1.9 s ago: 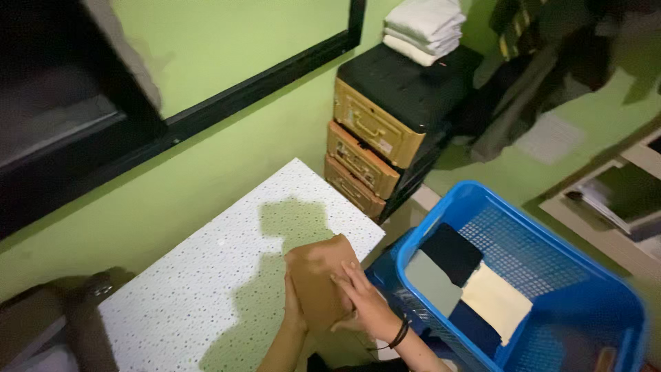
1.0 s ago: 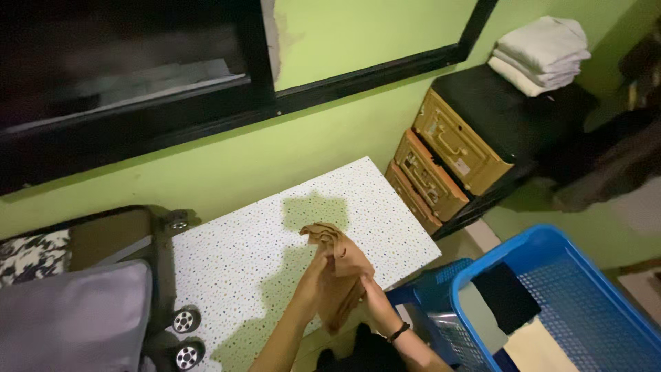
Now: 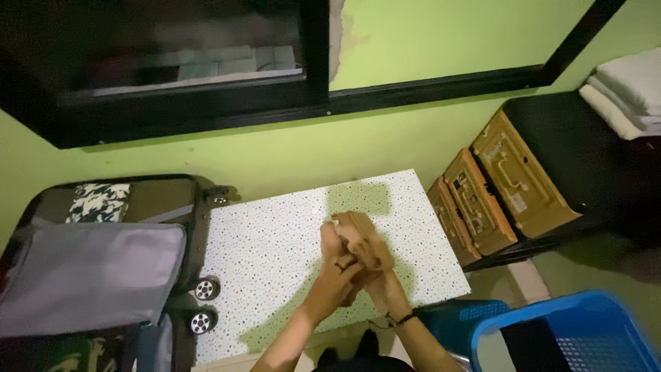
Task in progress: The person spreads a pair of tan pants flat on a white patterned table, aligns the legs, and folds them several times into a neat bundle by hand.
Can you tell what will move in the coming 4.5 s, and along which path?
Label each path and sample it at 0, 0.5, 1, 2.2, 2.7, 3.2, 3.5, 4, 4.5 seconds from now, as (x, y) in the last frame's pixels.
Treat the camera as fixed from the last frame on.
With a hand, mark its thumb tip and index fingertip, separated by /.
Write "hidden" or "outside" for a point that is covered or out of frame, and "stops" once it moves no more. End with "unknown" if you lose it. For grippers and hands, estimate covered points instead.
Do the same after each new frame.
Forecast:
tan garment: (353, 246) (361, 266) (359, 265) (365, 262) (345, 264) stops
left hand: (352, 279)/(362, 264) (295, 296)/(295, 285) (324, 298)/(327, 280) (292, 269)/(299, 258) (241, 288)/(233, 282) (288, 289)/(272, 272) (295, 281)/(282, 272) (270, 275)/(264, 271) (260, 285)/(263, 283)
right hand: (385, 260)/(363, 250) (412, 267)/(400, 265) (387, 265)/(379, 266) (393, 277)/(387, 257) (406, 272)/(401, 250) (394, 279)/(406, 251) (377, 282)/(389, 254) (383, 264)/(382, 256) (382, 256)/(382, 246)

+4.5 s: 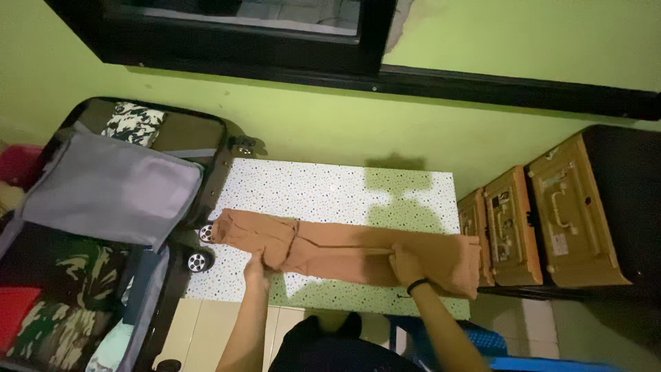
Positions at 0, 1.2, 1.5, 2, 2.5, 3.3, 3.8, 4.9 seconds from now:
tan garment: (346, 252) (339, 254) (337, 253) (340, 249) (349, 249) (349, 257) (340, 264) (337, 187)
left hand: (262, 246)/(265, 245) (196, 233)/(193, 234) (201, 208)/(199, 208) (264, 177)/(262, 159) (289, 242)/(274, 225) (270, 240)/(268, 237) (248, 243)/(248, 243) (217, 174)/(215, 173)
right hand: (390, 253)/(393, 244) (391, 248)/(397, 249) (390, 254)/(395, 254) (389, 256)/(396, 252) (387, 257)/(394, 252) (384, 275)/(392, 268) (411, 276)/(410, 272) (467, 194)/(469, 188)

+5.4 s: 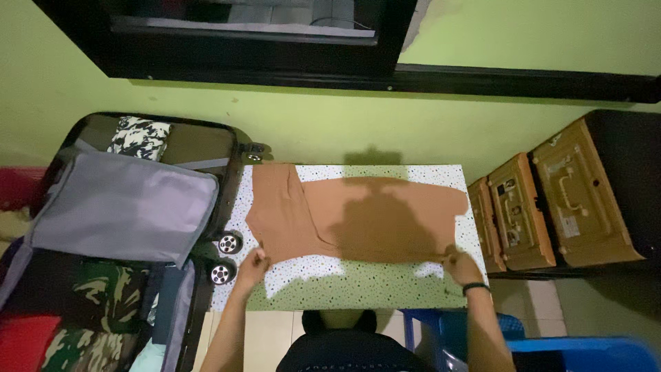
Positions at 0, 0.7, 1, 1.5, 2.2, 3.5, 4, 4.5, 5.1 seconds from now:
tan garment: (353, 218) (357, 226) (356, 224) (361, 205) (372, 193) (361, 235) (361, 241) (365, 194) (358, 202)
left hand: (269, 256)/(265, 258) (282, 257)/(274, 264) (273, 250)/(272, 251) (248, 192)/(246, 195) (228, 149)/(225, 150) (277, 282)/(277, 286) (248, 271)/(252, 265) (252, 162)/(255, 158) (282, 245)/(266, 220)
right hand: (439, 260)/(447, 254) (437, 273)/(440, 264) (443, 265)/(450, 254) (495, 207)/(498, 206) (548, 172)/(555, 161) (447, 287)/(461, 297) (490, 277)/(489, 280) (483, 165)/(494, 154) (417, 251)/(419, 238)

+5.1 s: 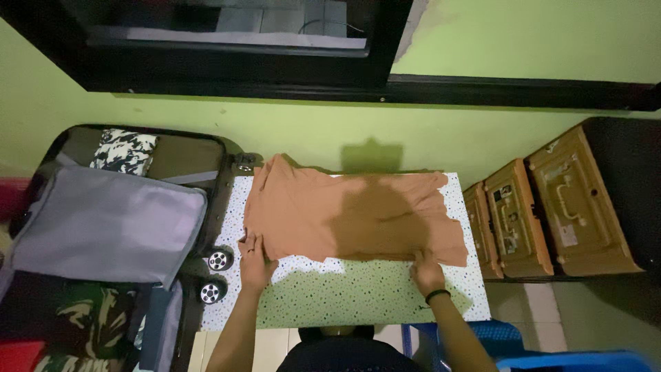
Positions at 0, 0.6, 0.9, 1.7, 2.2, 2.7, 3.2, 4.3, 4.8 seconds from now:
tan garment: (351, 215) (351, 215) (351, 215) (352, 214) (349, 214) (345, 218) (341, 218) (333, 210) (334, 218)
left hand: (274, 261)/(257, 236) (260, 257)/(256, 247) (255, 255)/(249, 249) (259, 209)/(254, 207) (278, 256)/(274, 242) (268, 273)/(268, 261) (271, 285)/(272, 282) (284, 277)/(285, 263) (295, 276)/(296, 274)
right hand: (413, 265)/(414, 251) (418, 259)/(419, 248) (428, 253)/(433, 247) (448, 223)/(451, 223) (400, 268)/(402, 253) (400, 278)/(404, 270) (445, 232)/(453, 231) (352, 272)/(353, 245) (340, 261)/(341, 236)

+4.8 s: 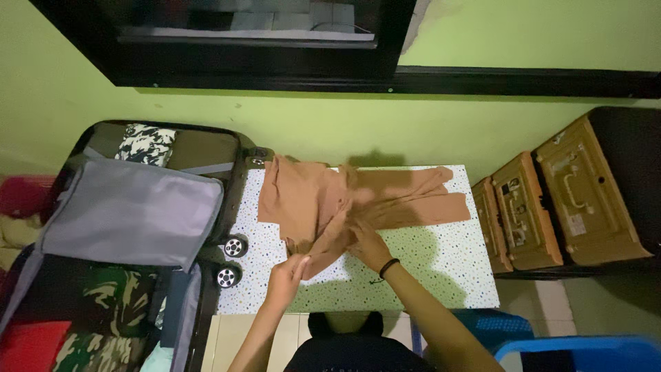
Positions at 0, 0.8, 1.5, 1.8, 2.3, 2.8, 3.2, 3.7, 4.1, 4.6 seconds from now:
tan garment: (343, 207) (346, 219) (346, 212) (350, 217) (353, 218) (357, 215) (362, 215) (362, 214) (361, 217) (365, 137)
left hand: (307, 261)/(307, 260) (294, 272)/(288, 265) (289, 259)/(281, 248) (285, 259)/(278, 255) (279, 252)/(276, 251) (265, 259)/(266, 250) (247, 259)/(244, 250) (229, 239)/(223, 233) (256, 219)/(257, 225) (242, 100)/(241, 105)
right hand: (349, 249)/(351, 225) (359, 260)/(368, 251) (369, 239)/(374, 234) (368, 265)/(377, 253) (405, 263)/(407, 255) (466, 250)/(466, 245) (478, 242)/(483, 249) (484, 261)/(493, 266) (461, 234)/(451, 242) (530, 106)/(515, 97)

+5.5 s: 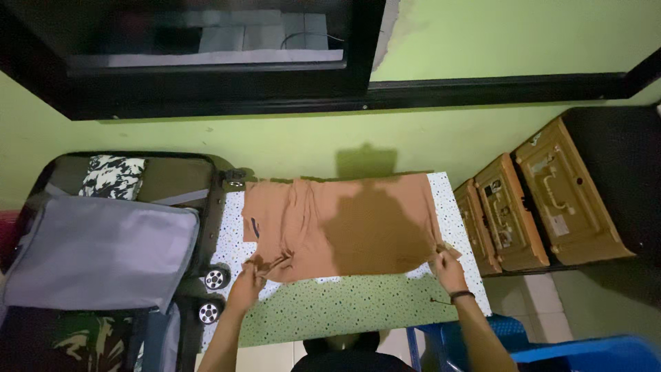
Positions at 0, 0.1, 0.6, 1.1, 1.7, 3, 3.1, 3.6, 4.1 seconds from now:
tan garment: (341, 227) (341, 227) (339, 219) (342, 198) (347, 165) (346, 217) (346, 219) (347, 226) (348, 235)
left hand: (262, 275)/(255, 267) (265, 273)/(258, 265) (275, 242)/(272, 239) (269, 194)/(261, 187) (237, 156)/(231, 151) (248, 265)/(252, 253) (247, 267)/(251, 259) (252, 279)/(257, 272) (254, 295)/(255, 291)
right hand: (435, 250)/(437, 255) (430, 251)/(431, 255) (409, 229)/(408, 229) (419, 175)/(410, 180) (459, 147)/(461, 148) (447, 252)/(451, 262) (444, 257)/(448, 261) (453, 276)/(451, 277) (439, 285)/(448, 284)

